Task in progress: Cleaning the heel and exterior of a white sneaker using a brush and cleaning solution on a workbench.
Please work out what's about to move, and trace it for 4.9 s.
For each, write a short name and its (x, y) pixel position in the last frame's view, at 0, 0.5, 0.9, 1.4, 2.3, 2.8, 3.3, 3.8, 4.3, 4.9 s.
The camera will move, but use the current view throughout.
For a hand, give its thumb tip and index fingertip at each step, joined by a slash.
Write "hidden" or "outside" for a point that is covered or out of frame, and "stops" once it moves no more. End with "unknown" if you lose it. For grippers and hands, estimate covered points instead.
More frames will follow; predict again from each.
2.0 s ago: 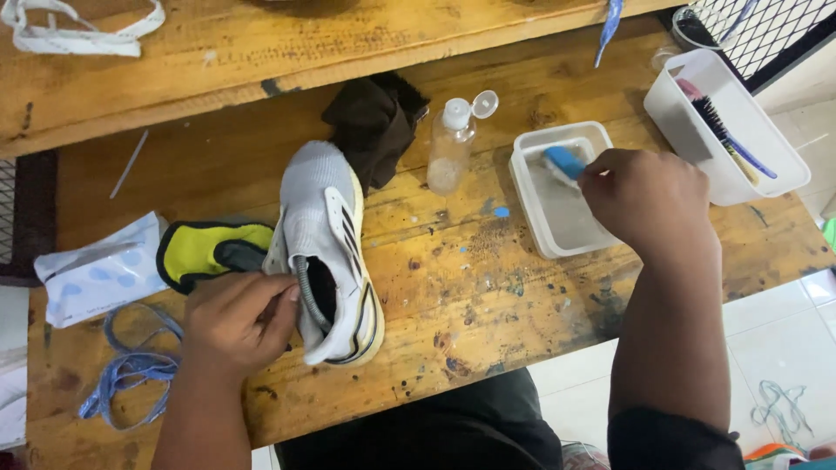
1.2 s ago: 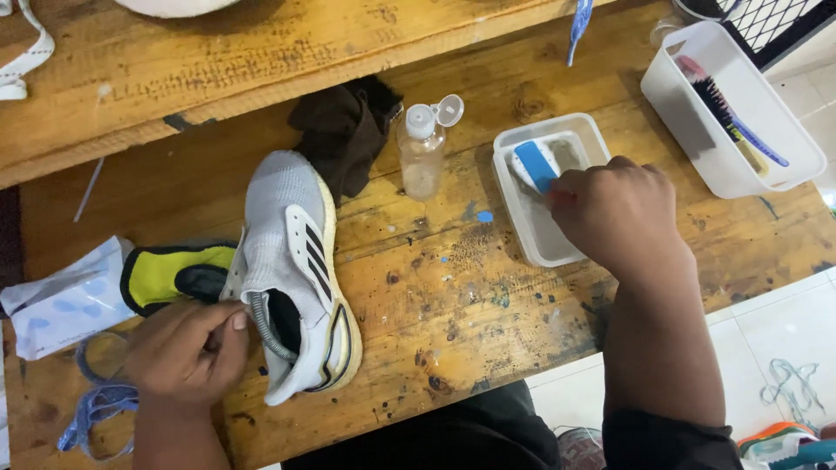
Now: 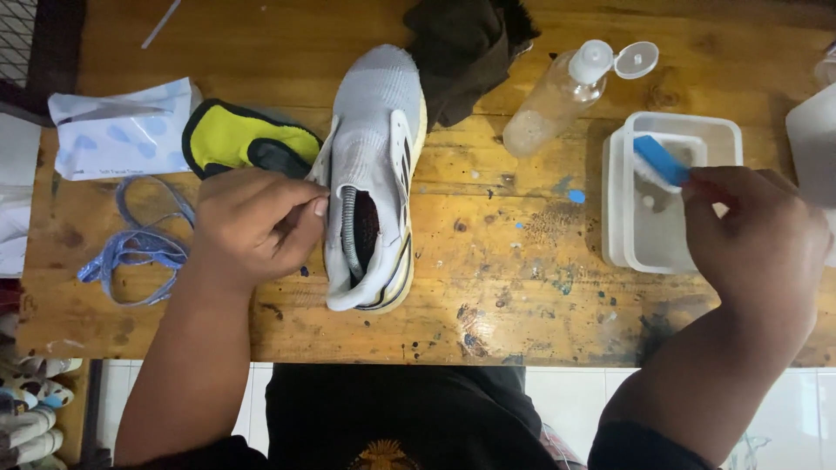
blue and red scrub brush: (666, 164) (696, 154) (704, 145) (694, 147) (692, 147) (691, 147) (688, 148) (684, 150) stops
left hand: (320, 192)/(321, 195) (320, 198)/(320, 202) (316, 197)/(314, 209) (316, 198)/(315, 206) (315, 197)/(313, 204) (312, 207)/(316, 197) (393, 242)/(383, 182) (409, 252)/(428, 187) (405, 226)/(439, 164) (381, 201)/(428, 126)
right hand: (700, 194)/(696, 178) (745, 183)/(733, 182) (756, 169)/(751, 184) (750, 162)/(736, 173) (747, 161)/(738, 181) (745, 160)/(732, 175) (741, 162)/(732, 177) (738, 160)/(725, 171) stops

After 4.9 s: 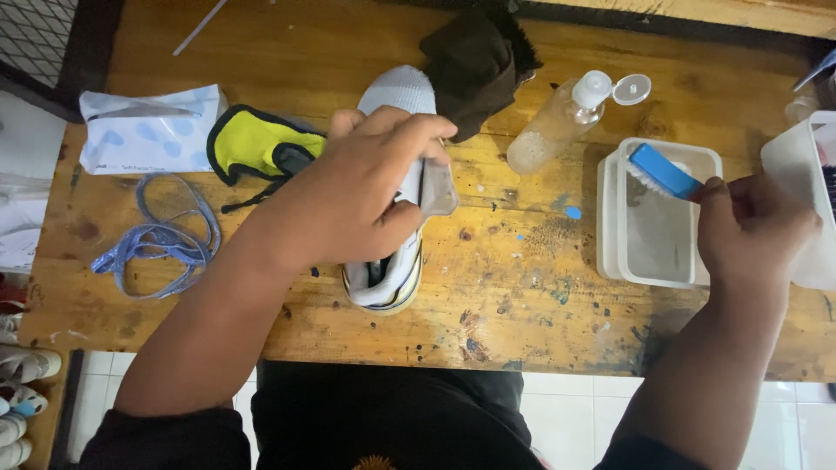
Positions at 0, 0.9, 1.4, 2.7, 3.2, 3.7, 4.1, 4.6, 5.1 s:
white sneaker with dark stripes: (393, 188) (394, 168) (392, 172) (385, 189) (387, 191) (393, 190) stops
left hand: (404, 202)/(451, 135) (452, 300)/(468, 222) (447, 297)/(466, 230) (295, 186)/(311, 187) (291, 171)/(313, 170) (342, 192)/(356, 174) (353, 196)/(365, 175) (360, 198)/(372, 177) (362, 200)/(373, 177)

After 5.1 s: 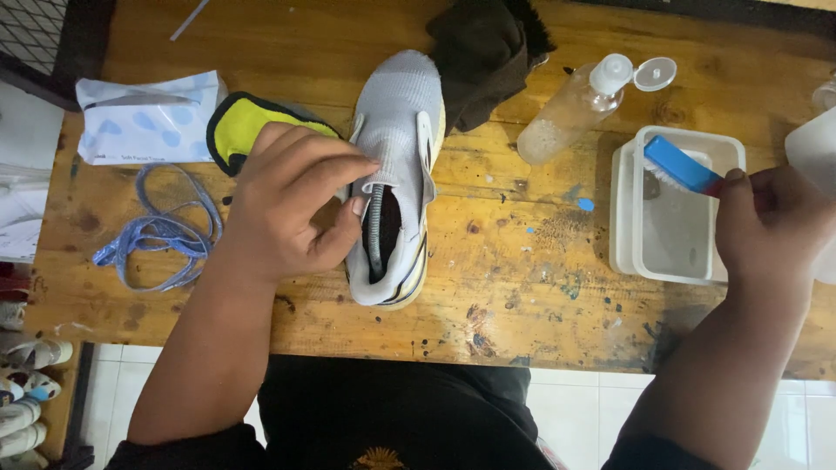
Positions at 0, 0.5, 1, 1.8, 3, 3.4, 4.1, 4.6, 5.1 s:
white sneaker with dark stripes: (396, 179) (398, 178) (380, 186) (382, 188) (387, 184) (387, 183) (387, 184) (381, 190) (389, 182)
blue and red scrub brush: (683, 167) (683, 167) (685, 168) (684, 167) (695, 160) (698, 156) (722, 154) (543, 239) (454, 247)
left hand: (361, 193)/(373, 168) (402, 230)/(382, 163) (336, 213)/(349, 158) (340, 213)/(356, 160) (347, 206)/(363, 158) (348, 207)/(363, 159) (347, 205)/(362, 159) (358, 195)/(332, 196) (349, 176)/(337, 182)
right hand: (739, 177)/(730, 196) (740, 177)/(725, 192) (742, 178)/(740, 199) (739, 178)/(739, 201) (744, 161)/(740, 191) (750, 160)/(758, 200) (771, 157)/(776, 199) (557, 265)/(591, 233) (463, 261)/(507, 238)

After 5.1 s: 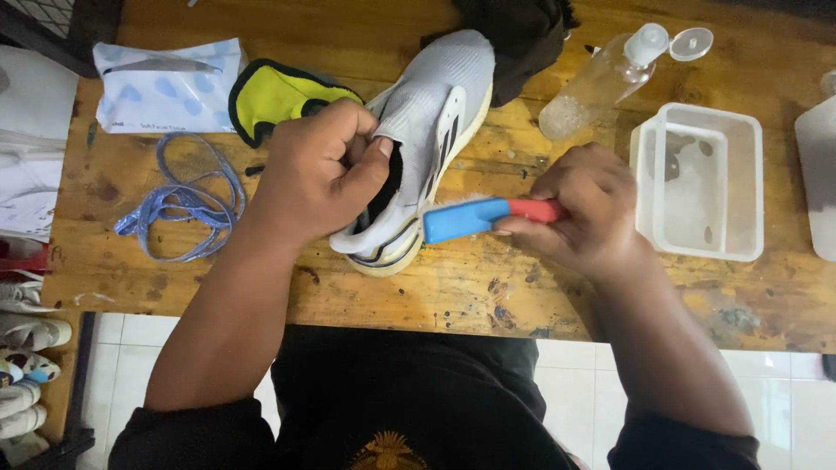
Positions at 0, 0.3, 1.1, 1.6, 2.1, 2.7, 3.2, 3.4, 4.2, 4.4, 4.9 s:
white sneaker with dark stripes: (422, 151) (424, 155) (453, 167) (446, 157) (448, 159) (440, 156) (444, 156) (448, 155) stops
blue and red scrub brush: (486, 217) (470, 222) (479, 229) (470, 227) (476, 211) (437, 259) (434, 268) (452, 235) (447, 255) stops
left hand: (382, 145)/(370, 150) (383, 147)/(371, 155) (430, 181)/(412, 189) (399, 160)/(395, 169) (399, 166)/(396, 178) (384, 168)/(385, 188) (388, 167)/(389, 191) (393, 164)/(393, 191) (397, 169)/(399, 188) (399, 167)/(402, 185) (402, 167)/(404, 184)
right hand: (495, 230)/(538, 209) (479, 232)/(518, 212) (515, 189)/(521, 202) (486, 227)/(495, 210) (463, 241)/(493, 219) (451, 261)/(477, 240) (451, 261)/(474, 235) (454, 254)/(479, 224) (446, 267)/(472, 240) (449, 263)/(484, 233) (448, 265)/(480, 238)

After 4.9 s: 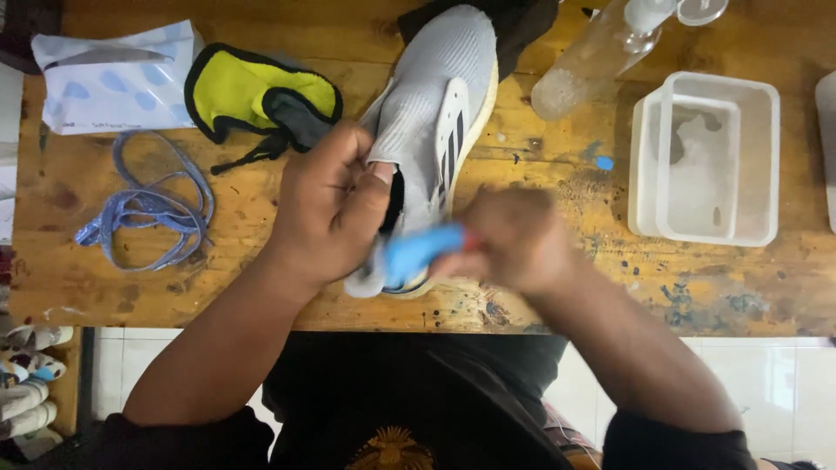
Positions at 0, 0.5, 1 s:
blue and red scrub brush: (434, 247) (441, 231) (449, 220)

